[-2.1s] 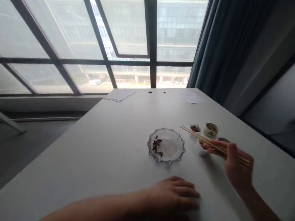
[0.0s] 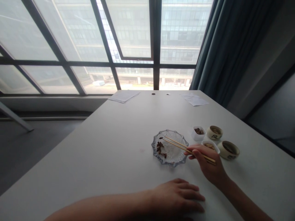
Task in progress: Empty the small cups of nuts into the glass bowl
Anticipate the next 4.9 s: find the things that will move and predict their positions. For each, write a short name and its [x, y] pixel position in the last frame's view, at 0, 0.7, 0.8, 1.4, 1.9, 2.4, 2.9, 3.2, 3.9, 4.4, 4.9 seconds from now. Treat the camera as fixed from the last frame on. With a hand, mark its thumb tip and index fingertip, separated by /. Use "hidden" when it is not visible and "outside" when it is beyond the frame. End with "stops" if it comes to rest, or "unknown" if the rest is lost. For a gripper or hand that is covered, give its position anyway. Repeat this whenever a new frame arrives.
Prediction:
pair of wooden chopsticks: [190, 151] [215, 149] [238, 148] [206, 155] [199, 163] [201, 166] [201, 164] [230, 152] [217, 154] [196, 162] [252, 147]
small brown nut: [161, 138] [178, 131] [196, 126] hidden hidden hidden hidden hidden hidden hidden hidden
left hand: outside/[202, 213] [196, 215]/[204, 214] [196, 219]/[203, 214] [196, 219]/[202, 211] [198, 220]/[203, 212] outside/[203, 212] outside/[202, 211] outside/[202, 212] outside/[203, 214] [195, 220]/[204, 213] outside/[205, 215]
right hand: [192, 151]/[186, 150] [222, 145]/[212, 145] [245, 143]/[235, 143] [216, 147]/[204, 152] [202, 155]/[195, 161] [201, 158]/[196, 163] [206, 154]/[200, 161] [239, 144]/[227, 148] [225, 147]/[214, 149] [205, 154]/[196, 160] [258, 139]/[249, 145]

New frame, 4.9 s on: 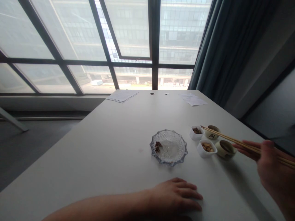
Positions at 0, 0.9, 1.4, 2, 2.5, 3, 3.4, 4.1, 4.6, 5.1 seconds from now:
pair of wooden chopsticks: [248, 146] [188, 155] [240, 146] [235, 145] [188, 153] [210, 153] [242, 145] [192, 154] [191, 156] [233, 144]
left hand: outside/[202, 213] [192, 218]/[202, 211] outside/[203, 213] outside/[202, 212] outside/[203, 212] outside/[203, 212] outside/[202, 212] outside/[203, 213] [192, 219]/[202, 212] [194, 220]/[200, 211]
right hand: [254, 139]/[245, 144] [193, 148]/[186, 153] [250, 138]/[239, 144] [243, 139]/[232, 142] [192, 146]/[186, 151] [220, 145]/[209, 151] [254, 137]/[242, 142] [198, 148]/[190, 152] [197, 151]/[190, 154] [243, 137]/[232, 141]

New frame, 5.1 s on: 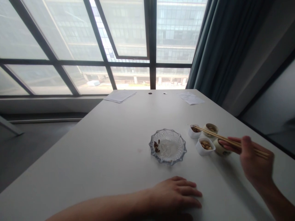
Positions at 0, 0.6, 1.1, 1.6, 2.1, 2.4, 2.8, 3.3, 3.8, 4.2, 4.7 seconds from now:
pair of wooden chopsticks: [231, 142] [183, 139] [168, 133] [186, 128] [172, 132] [171, 133] [171, 133] [203, 117] [217, 111] [191, 120] [168, 135]
small brown nut: [159, 141] [159, 141] [159, 141] [159, 141] [159, 141] [159, 141] [160, 141] [180, 129] hidden hidden hidden
left hand: [194, 218]/[200, 209] [193, 218]/[199, 209] outside/[195, 212] outside/[196, 217] [189, 219]/[198, 218] [191, 219]/[199, 217] [190, 218]/[197, 216] outside/[197, 217] stops
right hand: [241, 134]/[230, 139] [177, 123]/[183, 141] [161, 129]/[166, 142] [172, 119]/[177, 135] [159, 127]/[169, 139] [157, 127]/[168, 140] [162, 123]/[168, 138] [190, 105]/[192, 121] [207, 101]/[209, 113] [176, 112]/[180, 124] [155, 130]/[168, 140]

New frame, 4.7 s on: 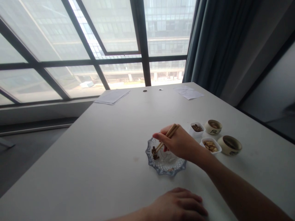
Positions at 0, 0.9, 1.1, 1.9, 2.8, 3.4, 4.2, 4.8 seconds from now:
pair of wooden chopsticks: [166, 139] [169, 146] [168, 146] [229, 105] [186, 126] [166, 146] [185, 133] [216, 109]
right hand: [151, 135]/[167, 146] [154, 148]/[172, 155] [152, 146]/[171, 154] [212, 95]/[213, 111] [169, 121]/[182, 136] [149, 145]/[170, 152] [167, 126]/[182, 142] [201, 102]/[206, 114]

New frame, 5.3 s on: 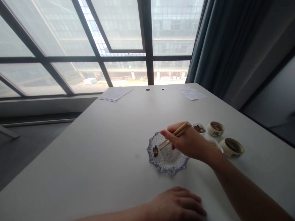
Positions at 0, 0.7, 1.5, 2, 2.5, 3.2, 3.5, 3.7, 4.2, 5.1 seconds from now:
pair of wooden chopsticks: [175, 136] [172, 140] [191, 126] [217, 113] [185, 129] [168, 140] [171, 141] [168, 141] [171, 141] [212, 113]
right hand: [160, 131]/[174, 143] [158, 138]/[171, 147] [177, 117]/[185, 132] [203, 106]/[209, 117] [170, 123]/[180, 137] [154, 140]/[171, 147] [155, 141]/[168, 150] [154, 139]/[170, 149] [157, 138]/[171, 148] [197, 105]/[200, 118]

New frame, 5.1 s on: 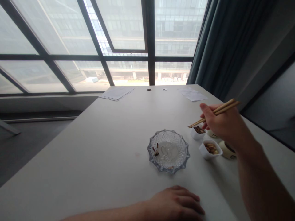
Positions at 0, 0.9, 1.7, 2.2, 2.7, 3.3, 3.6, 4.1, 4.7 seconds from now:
pair of wooden chopsticks: [212, 114] [176, 135] [219, 114] [222, 109] [173, 141] [172, 141] [183, 133] [219, 113] [173, 141]
right hand: [197, 106]/[201, 119] [162, 129]/[172, 141] [204, 101]/[204, 116] [205, 103]/[208, 112] [159, 142]/[168, 150] [158, 139]/[167, 149] [169, 129]/[175, 141] [207, 107]/[211, 113] [158, 138]/[167, 148]

